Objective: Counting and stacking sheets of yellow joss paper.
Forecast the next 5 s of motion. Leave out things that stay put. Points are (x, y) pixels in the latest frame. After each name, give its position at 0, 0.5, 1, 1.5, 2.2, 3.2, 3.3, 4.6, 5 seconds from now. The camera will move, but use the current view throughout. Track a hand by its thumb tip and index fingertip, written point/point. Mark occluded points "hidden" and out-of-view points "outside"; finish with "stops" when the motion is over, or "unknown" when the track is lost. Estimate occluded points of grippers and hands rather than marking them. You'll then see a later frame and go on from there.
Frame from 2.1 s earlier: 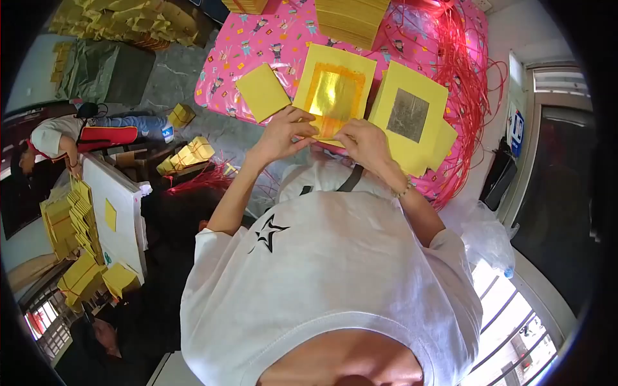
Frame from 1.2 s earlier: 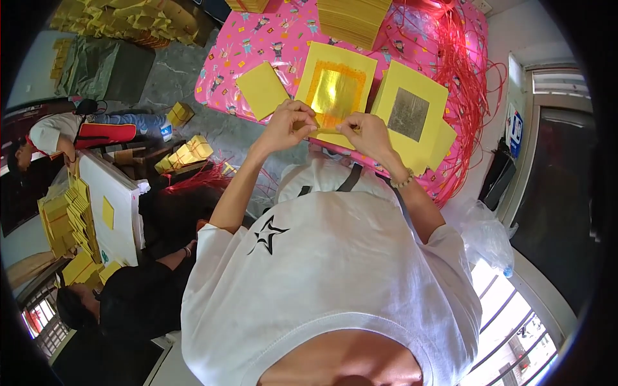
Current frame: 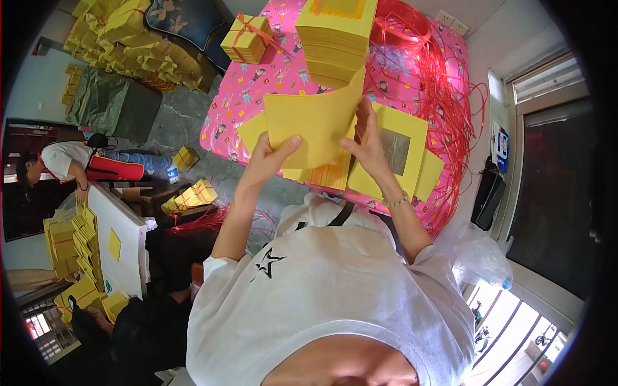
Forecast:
yellow joss paper with gold foil: (314, 127) (330, 135) (316, 145) (317, 148) (316, 146) (331, 148) (339, 152) (335, 147) (326, 148)
left hand: (298, 139)/(303, 133) (312, 149)/(313, 138) (287, 158)/(285, 150) (291, 162)/(290, 154) (291, 161)/(287, 151) (322, 153)/(323, 136) (332, 156)/(332, 138) (328, 153)/(328, 143) (326, 152)/(320, 140)
right hand: (338, 140)/(365, 100) (366, 135)/(375, 112) (348, 142)/(358, 120) (355, 145)/(356, 126) (356, 143)/(354, 124) (351, 130)/(339, 124) (353, 135)/(339, 133) (366, 153)/(371, 135) (359, 159)/(364, 136)

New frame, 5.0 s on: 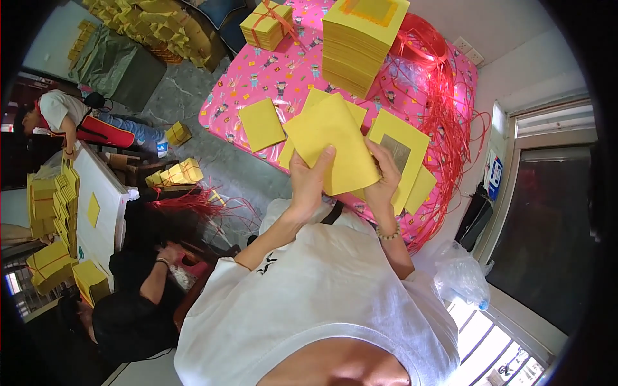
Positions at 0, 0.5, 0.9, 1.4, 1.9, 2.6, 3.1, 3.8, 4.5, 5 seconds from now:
yellow joss paper with gold foil: (331, 143) (334, 143) (342, 150) (347, 154) (343, 150) (342, 150) (340, 163) (316, 164) (269, 151) (251, 145)
left hand: (331, 146)/(326, 135) (335, 156)/(324, 136) (336, 154)/(315, 127) (342, 155)/(335, 132) (334, 137)/(335, 125) (334, 143)/(330, 122) (328, 155)/(324, 133) (305, 156)/(304, 138) (259, 149)/(256, 138) (244, 149)/(241, 141)
right hand: (360, 160)/(370, 139) (354, 162)/(365, 124) (355, 158)/(360, 140) (359, 159)/(363, 142) (355, 139)/(354, 126) (353, 138)/(349, 127) (362, 130)/(355, 126) (337, 153)/(334, 157) (295, 164)/(295, 167) (287, 165)/(289, 168)

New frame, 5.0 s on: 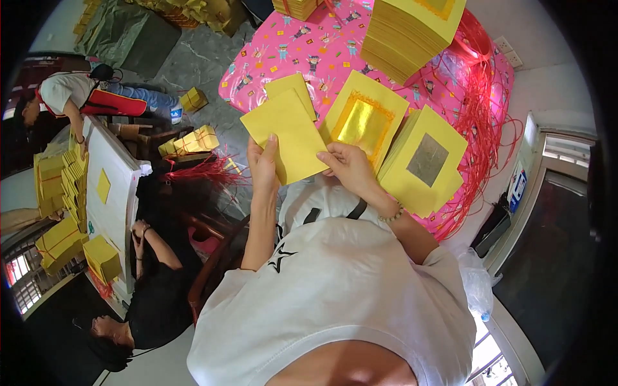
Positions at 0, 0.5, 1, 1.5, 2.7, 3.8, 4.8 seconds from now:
yellow joss paper with gold foil: (286, 136) (278, 104) (290, 102) (288, 101) (293, 102) stops
yellow joss paper with gold foil: (360, 122) (360, 122) (360, 122) (360, 122) (371, 135) (385, 135) (430, 166)
left hand: (273, 134)/(270, 123) (267, 100)/(267, 94) (281, 97)/(278, 93) (277, 98)/(261, 96) (327, 155)/(327, 149) (332, 136)/(346, 127) (382, 148)/(385, 137)
right hand: (321, 156)/(321, 157) (300, 334)/(264, 361) (333, 246)/(321, 230) (356, 180)/(363, 162) (364, 160)/(367, 159) (388, 143)/(395, 127) (467, 164)/(453, 151)

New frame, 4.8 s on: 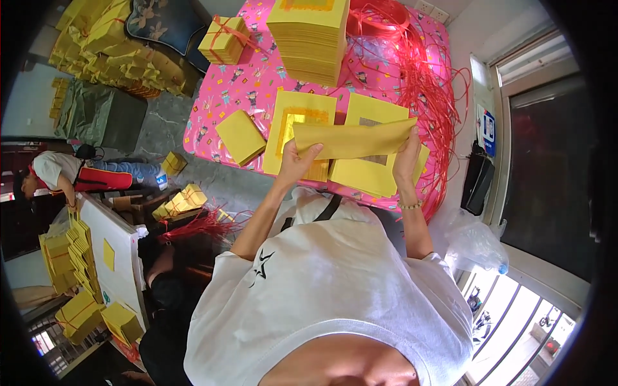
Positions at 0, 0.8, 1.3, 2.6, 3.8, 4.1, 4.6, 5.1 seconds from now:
yellow joss paper with gold foil: (353, 139) (337, 154) (329, 139) (369, 142) (360, 154) (355, 158) (339, 158) (311, 157)
left hand: (321, 146)/(321, 136) (326, 153)/(331, 137) (327, 149)/(310, 128) (364, 128)/(363, 119) (350, 147)/(345, 126) (343, 150)/(339, 128) (327, 147)/(322, 128) (300, 147)/(294, 127)
right hand: (413, 128)/(399, 124) (340, 132)/(327, 133) (349, 142)/(345, 126) (378, 139)/(371, 132) (369, 152)/(365, 143) (371, 142)/(366, 136) (359, 147)/(353, 146) (336, 156)/(331, 160)

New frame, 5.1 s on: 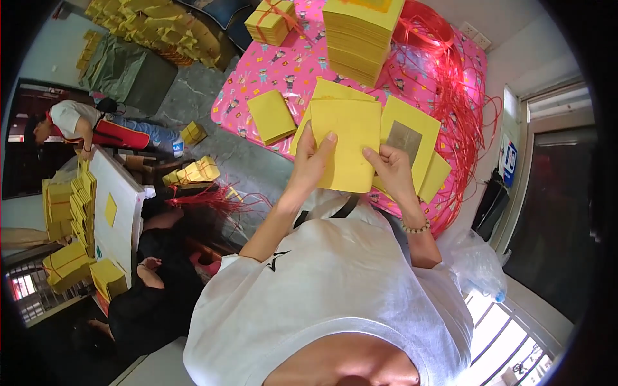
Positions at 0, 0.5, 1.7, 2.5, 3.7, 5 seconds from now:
yellow joss paper with gold foil: (345, 144) (299, 134) (268, 119) (272, 118) (267, 112) (266, 114)
left hand: (334, 133)/(330, 114) (289, 130)/(287, 117) (258, 116)/(256, 111) (261, 117)/(246, 117) (293, 131)/(300, 114) (312, 161)/(312, 152)
right hand: (365, 150)/(359, 153) (329, 156)/(328, 160) (297, 217)/(272, 208) (339, 172)/(343, 165) (339, 164)/(345, 163) (337, 156)/(346, 158)

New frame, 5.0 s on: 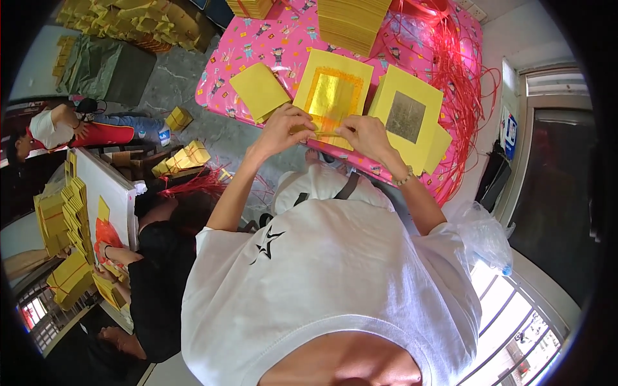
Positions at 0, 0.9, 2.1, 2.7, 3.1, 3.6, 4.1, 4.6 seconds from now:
yellow joss paper with gold foil: (332, 96) (336, 93) (298, 100) (263, 107) (296, 99) (334, 90) (329, 75) (346, 81)
left hand: (312, 137)/(311, 127) (320, 118)/(334, 102) (291, 118)/(262, 103) (264, 125)/(245, 118) (290, 111)/(273, 97) (325, 98)/(310, 74) (318, 72)/(317, 56) (329, 60)/(322, 42)
right hand: (339, 131)/(348, 133) (347, 119)/(351, 109) (312, 116)/(309, 90) (286, 116)/(284, 95) (310, 105)/(306, 83) (346, 102)/(345, 74) (340, 72)/(335, 63) (359, 84)/(355, 67)

